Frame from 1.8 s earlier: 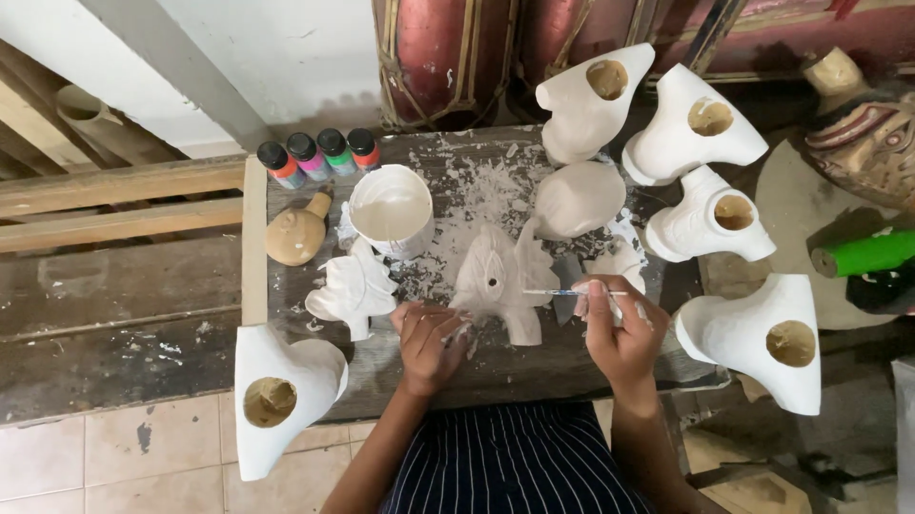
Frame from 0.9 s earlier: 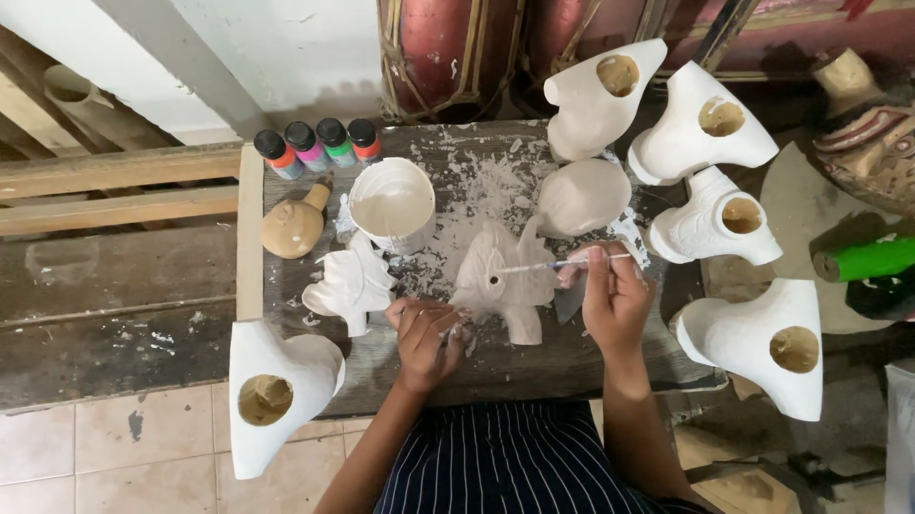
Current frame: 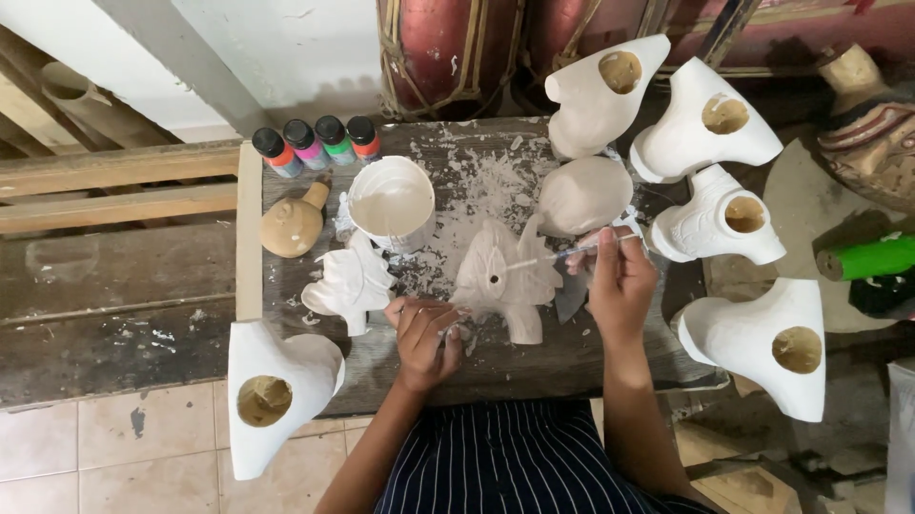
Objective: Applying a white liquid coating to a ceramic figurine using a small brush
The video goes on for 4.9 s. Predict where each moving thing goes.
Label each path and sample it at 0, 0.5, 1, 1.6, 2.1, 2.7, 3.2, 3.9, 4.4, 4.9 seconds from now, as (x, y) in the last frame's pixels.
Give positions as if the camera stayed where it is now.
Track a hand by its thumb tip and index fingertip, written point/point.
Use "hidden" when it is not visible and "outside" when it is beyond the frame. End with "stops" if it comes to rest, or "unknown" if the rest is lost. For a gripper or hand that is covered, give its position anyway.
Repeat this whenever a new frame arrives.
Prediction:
thin paintbrush: (570, 251) (562, 262) (556, 268) (570, 247) (576, 252) (582, 239) (584, 226) (582, 222) (560, 218) (555, 211)
right hand: (604, 233)/(580, 250) (605, 231)/(582, 254) (581, 239)/(562, 257) (613, 228)/(589, 247) (617, 226)/(593, 243) (619, 217)/(597, 238) (626, 211)/(603, 226) (611, 201)/(588, 221) (602, 194)/(578, 211) (593, 189)/(571, 209)

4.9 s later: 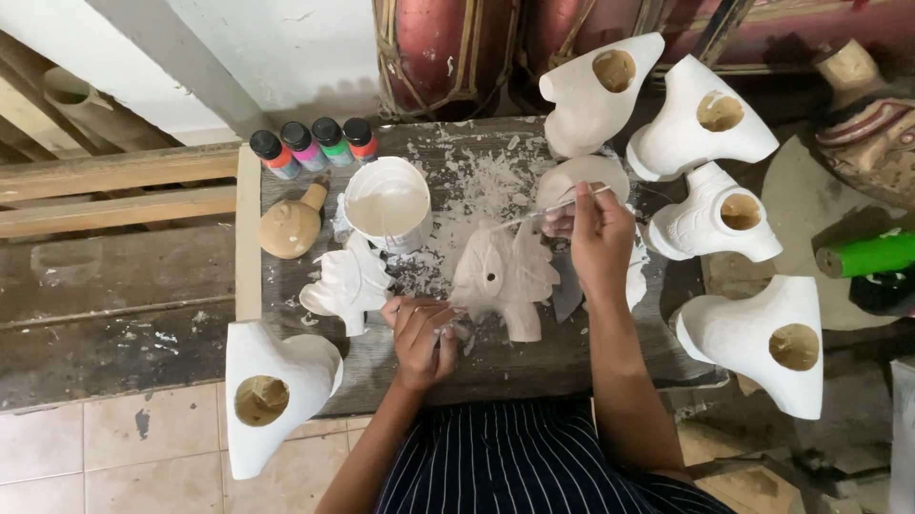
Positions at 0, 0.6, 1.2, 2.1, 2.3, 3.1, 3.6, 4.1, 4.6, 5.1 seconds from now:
thin paintbrush: (550, 210) (536, 219) (533, 214) (544, 202) (550, 203) (572, 252) (597, 247) (590, 266) (595, 249) (600, 231)
left hand: (451, 325)/(462, 311) (452, 326)/(462, 312) (451, 326)/(461, 312) (451, 324)/(462, 311) (451, 325)/(461, 311) (462, 328)/(463, 313) (481, 335)/(475, 317) stops
right hand: (589, 188)/(566, 208) (546, 193)/(539, 223) (533, 187)/(530, 220) (568, 180)/(556, 208) (579, 180)/(563, 204) (600, 214)/(589, 252) (643, 244)/(618, 251) (628, 233)/(608, 257) (636, 228)/(618, 248) (642, 220)/(619, 233)

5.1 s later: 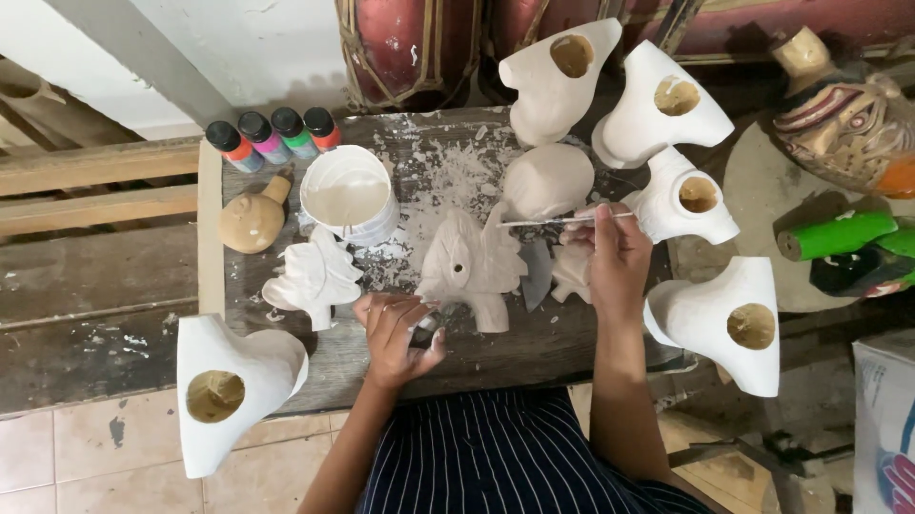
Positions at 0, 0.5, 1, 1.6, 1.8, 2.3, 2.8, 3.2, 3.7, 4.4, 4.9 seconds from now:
thin paintbrush: (566, 220) (573, 223) (574, 234) (516, 169) (465, 154) (362, 195) stops
carved figurine head with curled snout and side hole: (467, 266) (467, 266) (467, 266) (467, 266) (467, 266) (467, 266) (465, 267) (469, 268) (466, 264) (504, 280) (527, 285)
left hand: (446, 328)/(435, 305) (445, 328)/(435, 305) (446, 325)/(434, 306) (410, 310)/(411, 302) (392, 314)/(398, 306) (447, 333)/(409, 312) (469, 347)/(462, 310) (459, 337)/(458, 319) (440, 327)/(425, 326) (457, 360)/(372, 354) (460, 367)/(373, 314)
right hand: (603, 206)/(582, 220) (613, 203)/(591, 221) (615, 209)/(596, 237) (559, 154)/(539, 161) (490, 140)/(472, 146) (492, 154)/(479, 160) (467, 199)/(465, 199) (470, 199)/(464, 197) (500, 192)/(463, 188) (595, 209)/(549, 197) (583, 236)/(562, 197)

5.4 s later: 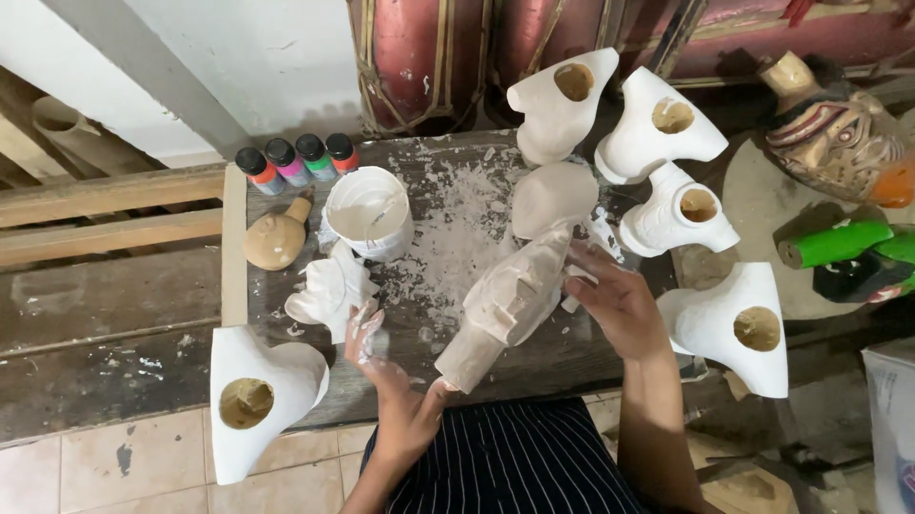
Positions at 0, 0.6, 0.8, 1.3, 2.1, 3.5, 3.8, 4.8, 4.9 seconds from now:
thin paintbrush: (382, 214) (382, 214) (382, 214) (382, 214) (382, 214) (382, 214) (381, 213) (413, 165) (478, 169)
carved figurine head with curled snout and side hole: (510, 303) (492, 298) (485, 293) (478, 294) (480, 273) (467, 270) stops
left hand: (441, 381)/(399, 358) (447, 375)/(372, 327) (448, 368)/(372, 321) (460, 385)/(388, 320) (470, 352)/(417, 301) (471, 334)/(452, 300) (469, 335)/(449, 299) (478, 327)/(439, 284) (479, 329)/(438, 287)
right hand: (571, 286)/(565, 250) (551, 264)/(542, 239) (540, 251)/(531, 236) (517, 239)/(504, 226) (506, 197)/(519, 220) (434, 203)/(416, 198) (405, 211)/(394, 192) (428, 149)/(418, 153) (501, 144)/(489, 146)

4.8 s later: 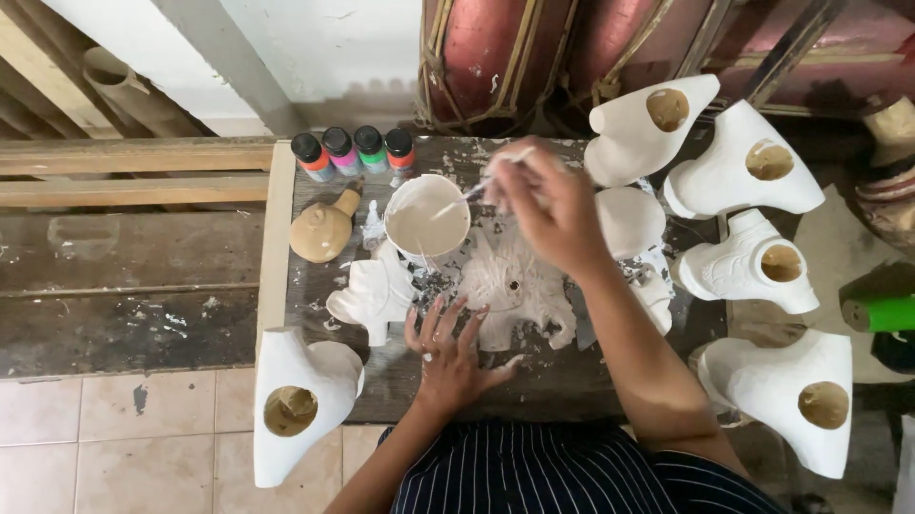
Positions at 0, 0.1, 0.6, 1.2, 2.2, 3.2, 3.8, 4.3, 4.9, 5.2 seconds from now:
thin paintbrush: (482, 184) (551, 198) (578, 263) (574, 278) (587, 288) (590, 278) (585, 263) (577, 264) (575, 272) (575, 277)
right hand: (506, 176)/(493, 177) (588, 182)/(571, 180) (618, 262)/(602, 264) (608, 273)/(590, 279) (628, 278)/(608, 286) (631, 265)/(613, 274) (626, 256)/(603, 263) (612, 254)/(593, 263) (613, 255)/(593, 270) (606, 258)/(588, 275)

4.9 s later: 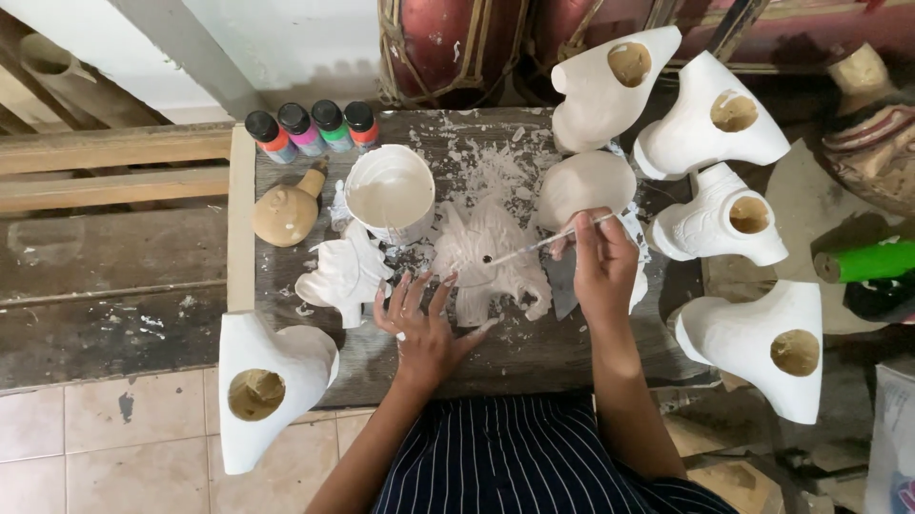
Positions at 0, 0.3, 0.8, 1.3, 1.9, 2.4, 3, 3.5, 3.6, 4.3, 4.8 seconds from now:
thin paintbrush: (549, 240) (550, 245) (525, 231) (522, 220) (518, 215) (499, 230) (489, 230) (473, 248) (465, 242) (485, 240) (517, 216)
left hand: (492, 319)/(454, 274) (493, 318)/(452, 274) (496, 322)/(441, 273) stops
right hand: (583, 216)/(565, 234) (577, 220)/(561, 239) (522, 222)/(514, 239) (524, 208)/(513, 227) (514, 201)/(508, 226) (501, 210)/(500, 234) (485, 218)/(484, 234) (471, 227)/(474, 252) (471, 226)/(470, 246) (492, 220)/(489, 234) (520, 204)/(509, 220)

